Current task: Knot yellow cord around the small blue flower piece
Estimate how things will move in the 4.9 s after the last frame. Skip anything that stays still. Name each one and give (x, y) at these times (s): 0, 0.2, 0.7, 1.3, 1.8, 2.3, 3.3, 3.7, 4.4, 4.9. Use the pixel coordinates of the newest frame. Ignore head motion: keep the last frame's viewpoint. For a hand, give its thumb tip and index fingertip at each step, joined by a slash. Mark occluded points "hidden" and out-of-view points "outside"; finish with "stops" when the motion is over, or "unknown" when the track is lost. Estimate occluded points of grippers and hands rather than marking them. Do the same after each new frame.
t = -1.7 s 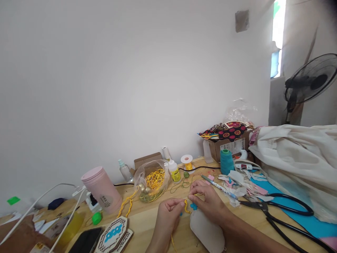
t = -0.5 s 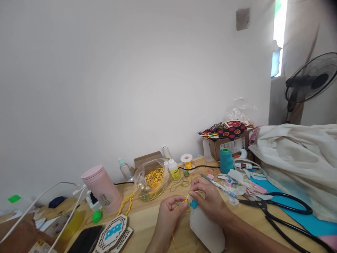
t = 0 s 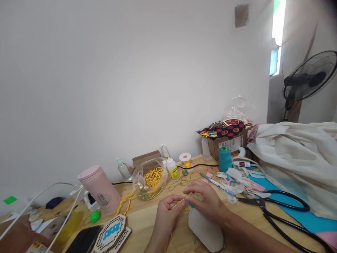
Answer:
right hand: (186, 196)/(184, 195) (186, 197)/(184, 200) (188, 195)/(189, 200) (187, 196)/(187, 201) (189, 191)/(189, 197) (188, 196)/(187, 204) (189, 196)/(189, 203) (188, 197)/(188, 203) (190, 189)/(192, 196) (191, 186)/(190, 196)

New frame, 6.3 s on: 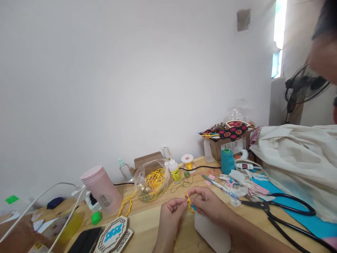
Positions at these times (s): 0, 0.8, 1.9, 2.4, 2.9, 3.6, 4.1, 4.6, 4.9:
left hand: (189, 202)/(189, 203) (187, 199)/(189, 205) (187, 202)/(184, 196) (186, 201)/(183, 194) (188, 203)/(184, 194) (186, 201)/(184, 199) (189, 204)/(189, 204) stops
right hand: (192, 201)/(187, 199) (191, 204)/(189, 204) (191, 200)/(190, 205) (191, 200)/(186, 198) (194, 205)/(192, 206) (197, 199)/(201, 202) (197, 198)/(197, 199) (198, 193)/(198, 195) (198, 192)/(200, 193)

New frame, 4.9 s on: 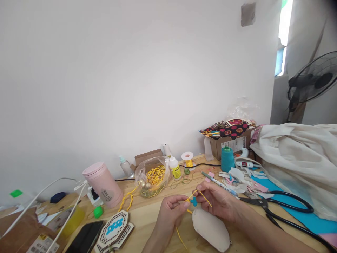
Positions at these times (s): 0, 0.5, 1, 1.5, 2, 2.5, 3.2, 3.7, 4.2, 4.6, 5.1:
right hand: (198, 188)/(200, 189) (197, 184)/(197, 187) (189, 195)/(188, 202) (191, 194)/(188, 199) (191, 191)/(191, 198) (191, 194)/(189, 199) (196, 178)/(200, 186) (197, 177)/(201, 184) (197, 176)/(199, 182) (192, 189)/(190, 191) (193, 191)/(189, 195)

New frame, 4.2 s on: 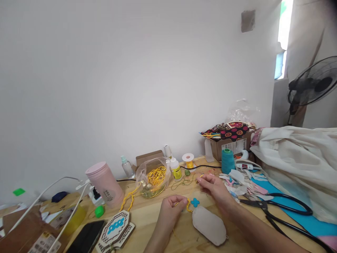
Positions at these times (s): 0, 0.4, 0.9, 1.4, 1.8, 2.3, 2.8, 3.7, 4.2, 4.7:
right hand: (198, 177)/(200, 183) (193, 190)/(191, 192) (194, 192)/(190, 195) (193, 191)/(188, 191) (189, 193)/(186, 190) (194, 184)/(191, 182) (194, 183)/(196, 190) (190, 198)/(191, 202) (193, 190)/(193, 199) (189, 194)/(186, 197)

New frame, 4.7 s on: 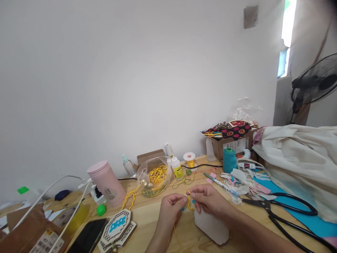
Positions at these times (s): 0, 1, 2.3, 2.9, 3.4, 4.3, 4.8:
yellow cord: (189, 200) (189, 203) (191, 196) (186, 205) (186, 206) (188, 198) (181, 196)
white octagonal pendant: (212, 225) (212, 225) (212, 225) (211, 230) (211, 230) (210, 225) (202, 221)
left hand: (188, 197)/(188, 201) (188, 197)/(188, 202) (174, 191)/(174, 184) (178, 194)/(176, 183) (178, 194)/(175, 184) (189, 197)/(192, 197) (180, 193)/(182, 193)
right hand: (190, 193)/(187, 196) (191, 196)/(188, 192) (192, 195)/(196, 202) (189, 206)/(188, 212) (188, 208)/(188, 212) (189, 197)/(189, 202) (194, 184)/(195, 196)

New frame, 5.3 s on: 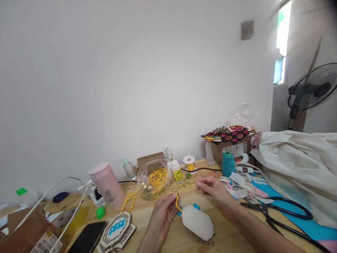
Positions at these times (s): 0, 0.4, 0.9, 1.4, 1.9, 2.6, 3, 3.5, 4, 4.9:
yellow cord: (177, 197) (179, 199) (183, 200) (184, 201) (186, 203) (189, 206) (189, 203) stops
white octagonal pendant: (197, 223) (198, 222) (203, 224) (204, 224) (208, 225) (211, 228) stops
left hand: (177, 195)/(178, 194) (180, 195)/(179, 199) (182, 198)/(182, 202) (182, 198)/(183, 203) (184, 199)/(185, 203) (187, 202)/(186, 204) (187, 201)/(187, 202) (189, 200)/(191, 203) (186, 199)/(189, 203) (185, 199)/(183, 193)
right hand: (196, 182)/(195, 185) (198, 179)/(196, 181) (200, 177)/(199, 182) (200, 176)/(204, 186) (191, 196)/(187, 191) (194, 194)/(192, 201) (189, 207)/(184, 201) (188, 207)/(185, 201) (190, 202)/(188, 203) (189, 197)/(189, 199)

